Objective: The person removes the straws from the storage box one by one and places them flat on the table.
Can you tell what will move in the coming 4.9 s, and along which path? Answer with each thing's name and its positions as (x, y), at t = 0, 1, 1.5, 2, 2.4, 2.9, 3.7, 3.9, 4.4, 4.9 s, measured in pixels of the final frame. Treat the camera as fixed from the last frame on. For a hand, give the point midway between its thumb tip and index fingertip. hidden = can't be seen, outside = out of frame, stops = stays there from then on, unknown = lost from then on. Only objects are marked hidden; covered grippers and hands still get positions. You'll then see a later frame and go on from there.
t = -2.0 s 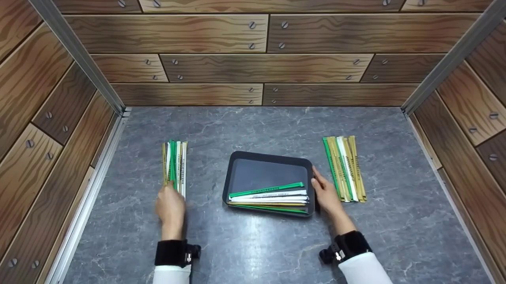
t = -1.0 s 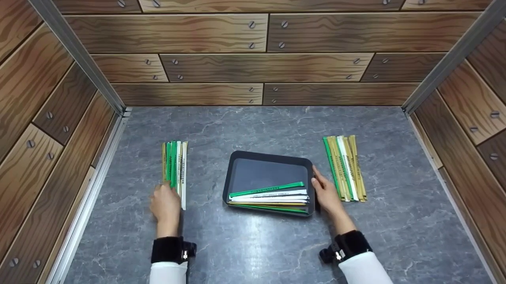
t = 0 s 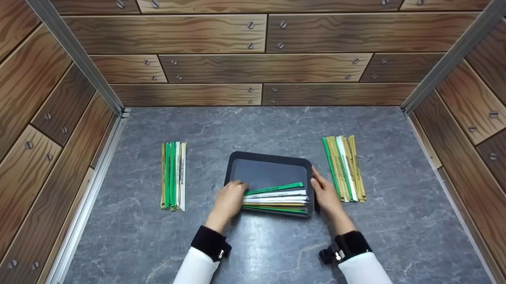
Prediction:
green wrapped straw: (266, 189) (267, 190) (253, 159) (199, 159) (184, 167) (185, 173) stops
left hand: (254, 191) (254, 195) (245, 182) (207, 179) (191, 185) (188, 188) (237, 179) (237, 175) stops

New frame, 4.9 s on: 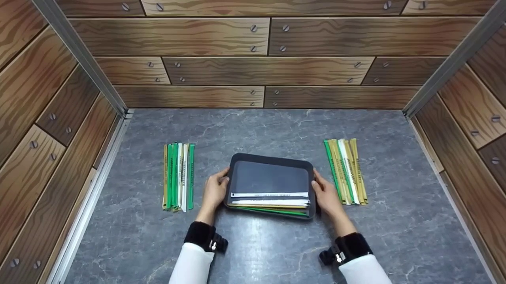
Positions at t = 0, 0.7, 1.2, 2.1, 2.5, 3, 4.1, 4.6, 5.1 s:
white wrapped straw: (270, 195) (270, 195) (268, 192) (315, 155) (347, 162) (352, 169) stops
green wrapped straw: (270, 211) (270, 211) (270, 211) (270, 211) (270, 211) (270, 211) (269, 199) (271, 190) (275, 174)
white wrapped straw: (270, 202) (270, 202) (270, 202) (270, 202) (270, 202) (270, 202) (270, 192) (273, 183) (273, 183)
gold wrapped straw: (269, 206) (269, 206) (269, 206) (269, 206) (269, 206) (269, 206) (269, 196) (271, 187) (271, 187)
right hand: (319, 177) (297, 191) (295, 195) (332, 181) (359, 181) (354, 178) (294, 207) (295, 201) (297, 194)

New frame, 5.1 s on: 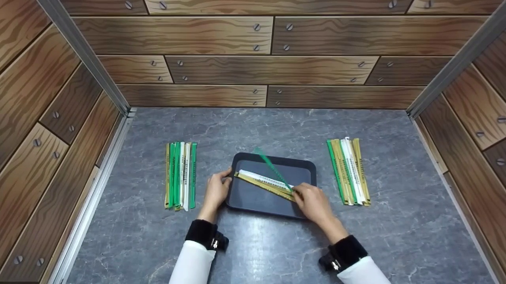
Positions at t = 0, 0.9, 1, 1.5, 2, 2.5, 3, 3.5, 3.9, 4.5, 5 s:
green wrapped straw: (277, 174) (350, 163) (350, 163) (349, 170) stops
white wrapped straw: (275, 182) (275, 182) (275, 182) (275, 182) (275, 182) (276, 183) (273, 176) (319, 157) (348, 165) (345, 169) (345, 169)
right hand: (299, 194) (358, 176) (358, 176) (325, 179) (294, 190) (297, 193) (298, 190) (334, 178) (355, 178) (308, 187) (296, 195)

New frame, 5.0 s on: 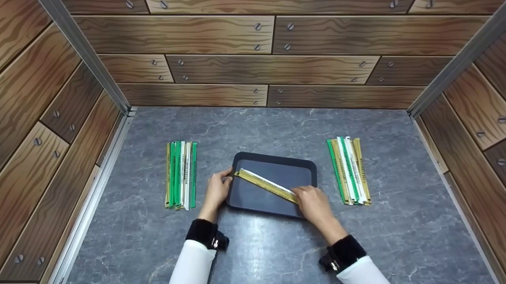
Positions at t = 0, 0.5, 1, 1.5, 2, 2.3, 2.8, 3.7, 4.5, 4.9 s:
white wrapped straw: (275, 185) (276, 183) (278, 173) (318, 156) (358, 164) (358, 167) stops
gold wrapped straw: (274, 187) (274, 187) (274, 187) (274, 187) (274, 187) (274, 187) (274, 187) (273, 186) (311, 154) (356, 154)
right hand: (297, 195) (297, 197) (304, 191) (335, 181) (367, 186) (369, 185) (336, 178) (296, 199) (325, 180) (363, 175)

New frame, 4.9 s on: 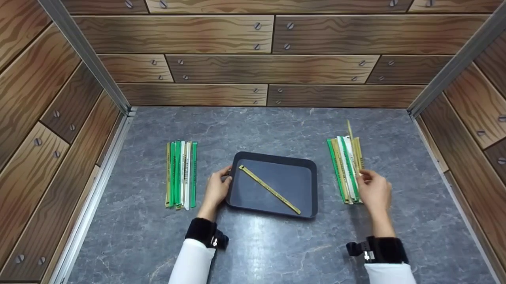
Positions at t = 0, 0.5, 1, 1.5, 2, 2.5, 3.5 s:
gold wrapped straw: (356, 153) (366, 163) (364, 168) stops
gold wrapped straw: (270, 189) (270, 189) (270, 189) (270, 189) (270, 190) (271, 184) (354, 152)
right hand: (364, 175) (373, 180) (356, 177) (296, 193) (289, 206) (294, 201) (361, 178)

